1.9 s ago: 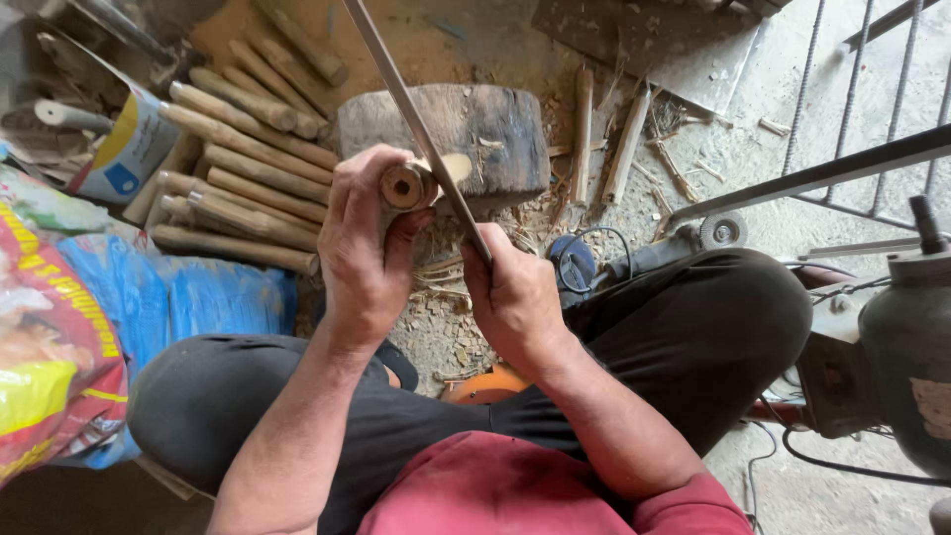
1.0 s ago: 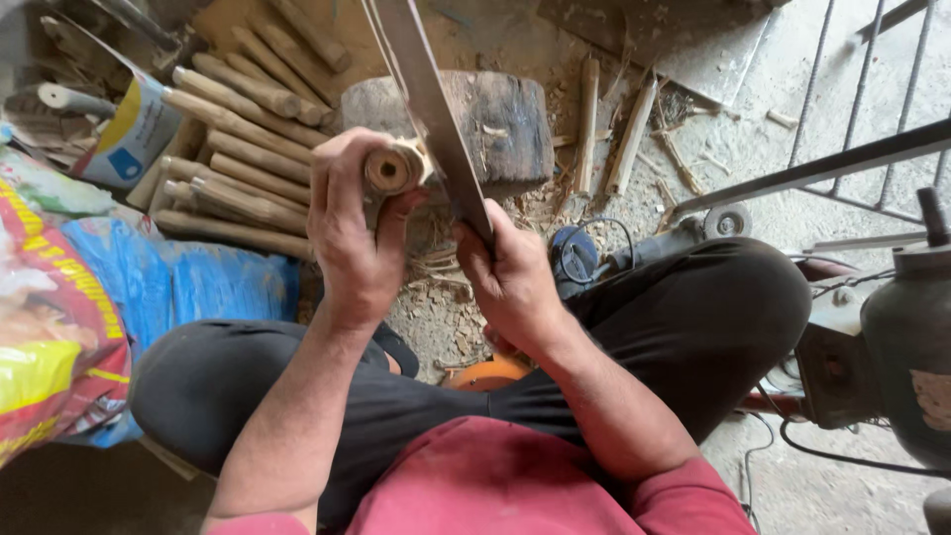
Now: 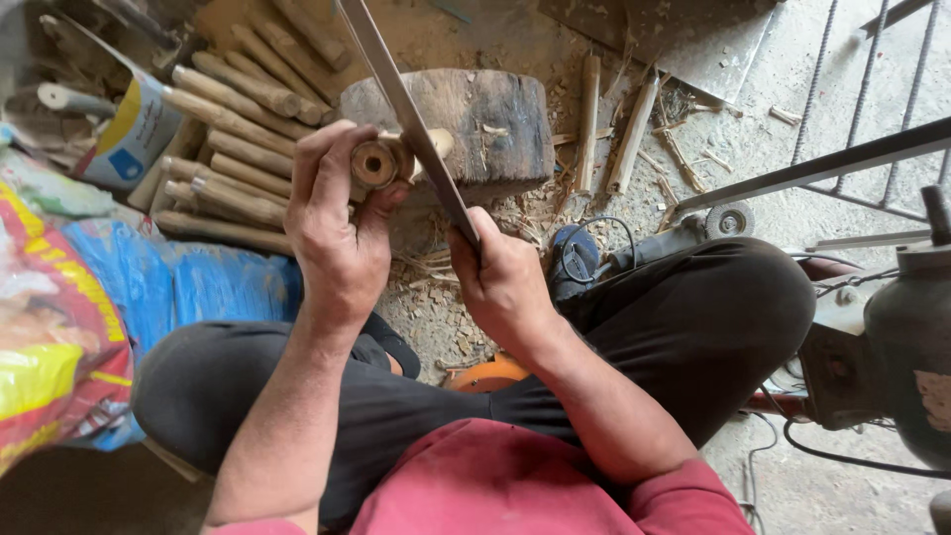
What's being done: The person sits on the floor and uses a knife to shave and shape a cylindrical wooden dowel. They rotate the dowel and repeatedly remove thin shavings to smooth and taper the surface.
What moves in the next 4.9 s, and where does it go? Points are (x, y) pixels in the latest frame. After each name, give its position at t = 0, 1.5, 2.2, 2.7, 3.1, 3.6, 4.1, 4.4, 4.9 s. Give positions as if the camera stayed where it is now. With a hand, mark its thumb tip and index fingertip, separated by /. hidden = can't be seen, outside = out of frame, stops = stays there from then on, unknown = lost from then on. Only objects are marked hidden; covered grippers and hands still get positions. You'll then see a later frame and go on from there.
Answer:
large knife with reddish wooden handle: (416, 131) (531, 139) (429, 138) (375, 167) (455, 133) (440, 138) (432, 140) (427, 146) (439, 136)
shaved wooden dowel with metal ferrule: (398, 155) (413, 156) (417, 163) (353, 111) (291, 92) (323, 101) (323, 92) (319, 107) (299, 109)
left hand: (409, 171)/(373, 121) (418, 185)/(376, 135) (424, 192)/(387, 145) (344, 123)/(362, 107) (333, 95)/(317, 71) (336, 84)/(315, 73) (339, 86)/(298, 61) (332, 103)/(284, 81) (325, 88)/(301, 77)
right hand: (450, 230)/(456, 225) (507, 241)/(501, 228) (461, 233)/(467, 230) (449, 278)/(448, 272) (482, 227)/(476, 234) (461, 214)/(462, 209) (461, 213)/(462, 227) (451, 214)/(455, 218) (466, 203)/(473, 214)

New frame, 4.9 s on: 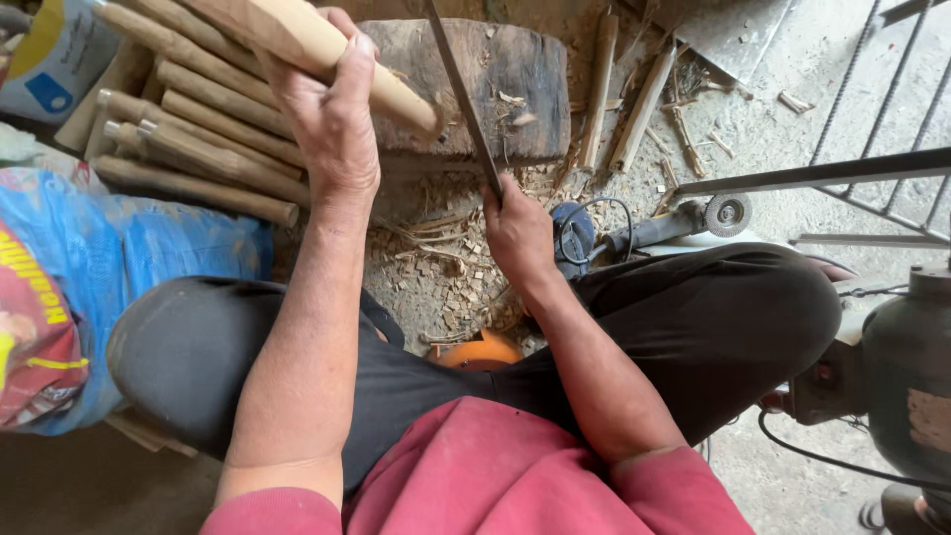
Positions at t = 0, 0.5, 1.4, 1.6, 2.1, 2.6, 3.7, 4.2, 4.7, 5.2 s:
large knife with reddish wooden handle: (464, 104) (463, 109) (466, 111) (456, 116) (521, 114) (442, 113) (522, 93) (499, 103) (494, 100) (482, 99)
shaved wooden dowel with metal ferrule: (330, 52) (356, 56) (358, 60) (352, 66) (394, 97) (449, 143) (487, 141) (478, 139) (476, 137) (463, 127)
left hand: (362, 31)/(337, 14) (379, 68)/(344, 34) (386, 76)/(382, 60) (392, 67)/(361, 32) (372, 62)/(377, 48) (427, 103)/(472, 81) (493, 172)/(460, 129) (495, 171)/(473, 135) (495, 172)/(470, 132) (498, 149)/(446, 103)
right hand: (483, 180)/(489, 192) (481, 185)/(488, 192) (481, 183)/(483, 184) (474, 181)/(481, 194) (514, 203)/(507, 212) (491, 232)/(479, 214) (514, 216)/(513, 208) (504, 220)/(505, 206) (499, 219)/(499, 209) (497, 208)/(499, 203)

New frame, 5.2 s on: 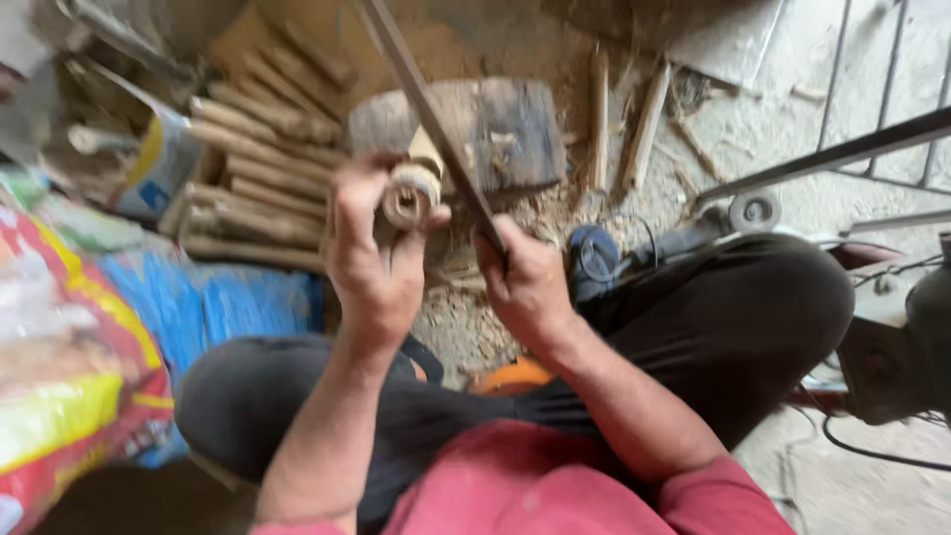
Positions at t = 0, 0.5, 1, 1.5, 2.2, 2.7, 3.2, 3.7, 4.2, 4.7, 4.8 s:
large knife with reddish wooden handle: (443, 146) (461, 145) (463, 149) (459, 156) (460, 158) (404, 128) (382, 136) (375, 211) stops
shaved wooden dowel with metal ferrule: (419, 172) (419, 167) (417, 165) (384, 151) (341, 143) (367, 169) (367, 163) (386, 172) (411, 174) (425, 186) (418, 184)
left hand: (456, 186)/(398, 156) (448, 193)/(398, 161) (441, 192)/(396, 172) (394, 160)/(344, 127) (347, 150)/(309, 110) (333, 143)/(370, 136) (327, 137)/(369, 125) (340, 144)/(388, 128) (373, 148)/(400, 123) (392, 149)/(428, 134) (381, 148)/(422, 135)
right hand: (479, 236)/(480, 232) (485, 247)/(482, 243) (487, 240)/(490, 235) (487, 232)/(494, 229) (495, 221)/(511, 193) (452, 185)/(462, 147) (443, 185)/(444, 176) (440, 295)/(425, 250) (448, 268)/(422, 236) (465, 231)/(424, 234) (463, 242)/(421, 231)

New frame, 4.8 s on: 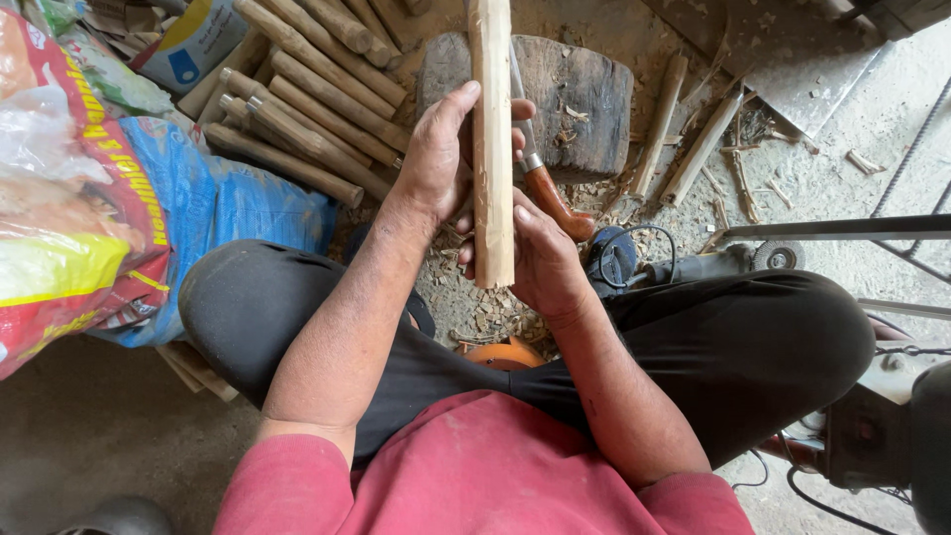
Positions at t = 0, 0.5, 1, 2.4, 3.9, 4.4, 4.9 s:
large knife with reddish wooden handle: (523, 126) (523, 126) (523, 126) (523, 126) (493, 122) (512, 108) (532, 110)
shaved wooden dowel with metal ferrule: (492, 134) (485, 135) (488, 127) (477, 153) hidden hidden (622, 125)
knotted wooden dowel with metal ferrule: (316, 147) (316, 147) (316, 147) (316, 147) (316, 147) (317, 158) (333, 161)
left hand: (465, 85)/(505, 83) (477, 91)/(496, 91) (468, 84)/(492, 61) (432, 70)/(501, 84) (361, 156)/(350, 154) (342, 150)/(325, 153) (342, 150)/(329, 162)
right hand: (525, 205)/(480, 184) (518, 214)/(485, 186) (520, 224)/(482, 189) (468, 292)/(452, 246) (525, 205)/(548, 164) (549, 213)/(558, 184) (523, 208)/(528, 197)

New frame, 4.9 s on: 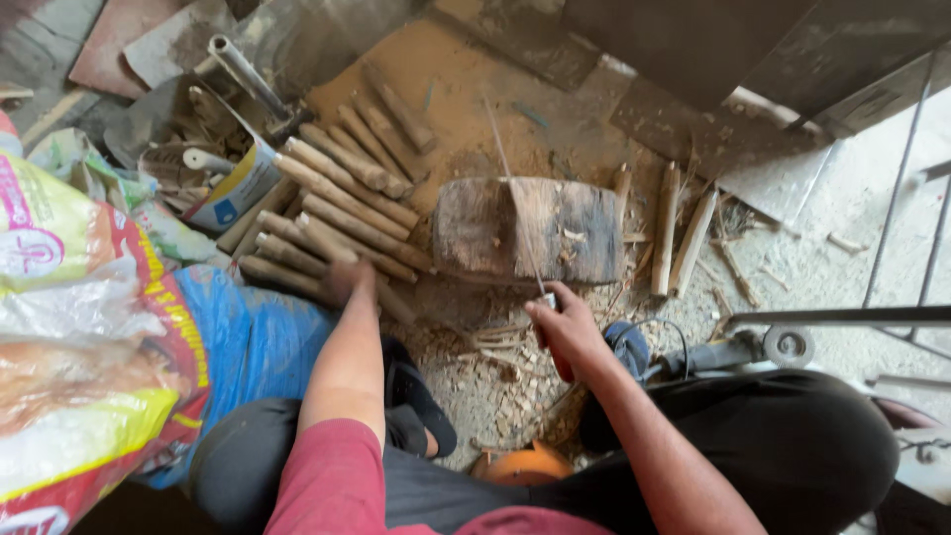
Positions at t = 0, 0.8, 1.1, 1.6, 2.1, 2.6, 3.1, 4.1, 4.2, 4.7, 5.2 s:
large knife with reddish wooden handle: (525, 238) (550, 308) (574, 299) (570, 281) (580, 286) (694, 326) (674, 286) (637, 312) (640, 309) (587, 322) (569, 329)
knotted wooden dowel with metal ferrule: (354, 267) (466, 412) (521, 393) (620, 493) (553, 433) (550, 370) (493, 318) (455, 395) (470, 366) (471, 295) (447, 322)
left hand: (362, 254)/(351, 265) (436, 216)/(439, 171) (492, 241)/(460, 163) (513, 283)/(472, 182) (460, 239)/(432, 174) (434, 232)/(391, 175) (394, 198)/(373, 150) (354, 190)/(382, 134) (352, 183)/(392, 131) (439, 193)/(414, 149) (412, 177)/(455, 163)
right hand: (530, 306)/(534, 294) (539, 340)/(541, 339) (553, 348)/(554, 344) (558, 356)/(548, 361) (573, 353)/(557, 353) (626, 357)/(615, 345) (614, 332)/(603, 332) (590, 355)/(581, 352) (592, 356)/(581, 355) (560, 356)/(558, 340) (545, 366)/(553, 341)

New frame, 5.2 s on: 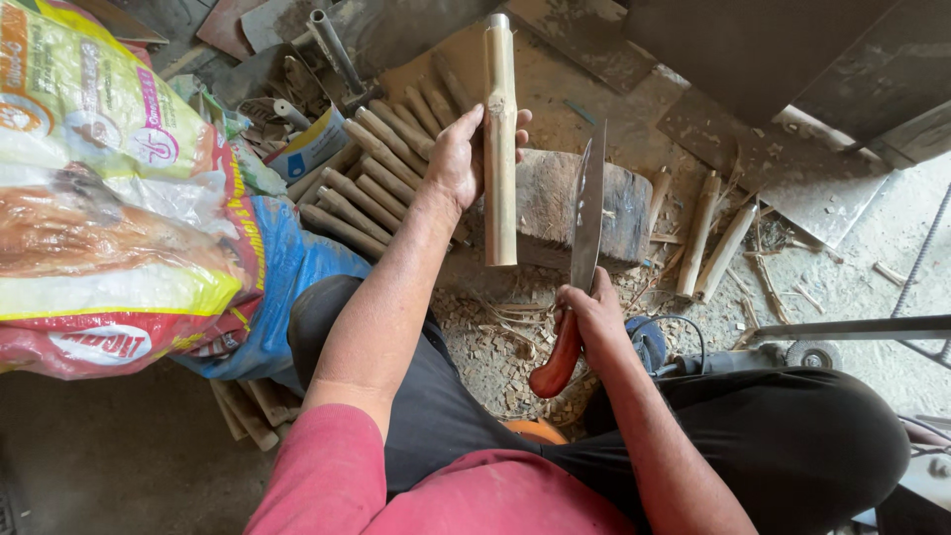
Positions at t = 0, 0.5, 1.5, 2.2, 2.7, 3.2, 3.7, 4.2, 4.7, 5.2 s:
large knife with reddish wooden handle: (588, 230) (592, 230) (547, 168) (604, 163) (592, 178) (560, 189) (560, 178) (615, 171) (583, 173) (534, 167)
knotted wooden dowel with metal ferrule: (501, 144) (501, 114) (508, 123) (530, 137) (534, 152) (543, 157) (516, 159) (517, 105) (510, 121) (504, 130)
left hand: (478, 103)/(513, 99) (502, 110)/(491, 80) (501, 109)/(501, 95) (512, 112)/(508, 90) (530, 123)/(525, 100) (518, 133)/(517, 105) (504, 117)/(524, 126) (517, 117)/(513, 71) (495, 106)/(484, 57) (506, 121)/(493, 87)
right hand: (564, 288)/(573, 273) (565, 287)/(572, 271) (542, 254)/(553, 262) (581, 240)/(593, 250) (582, 252)/(594, 261) (552, 259)/(560, 252) (553, 297)/(560, 294) (577, 280)/(590, 287) (567, 277)/(579, 283) (534, 260)/(546, 267)

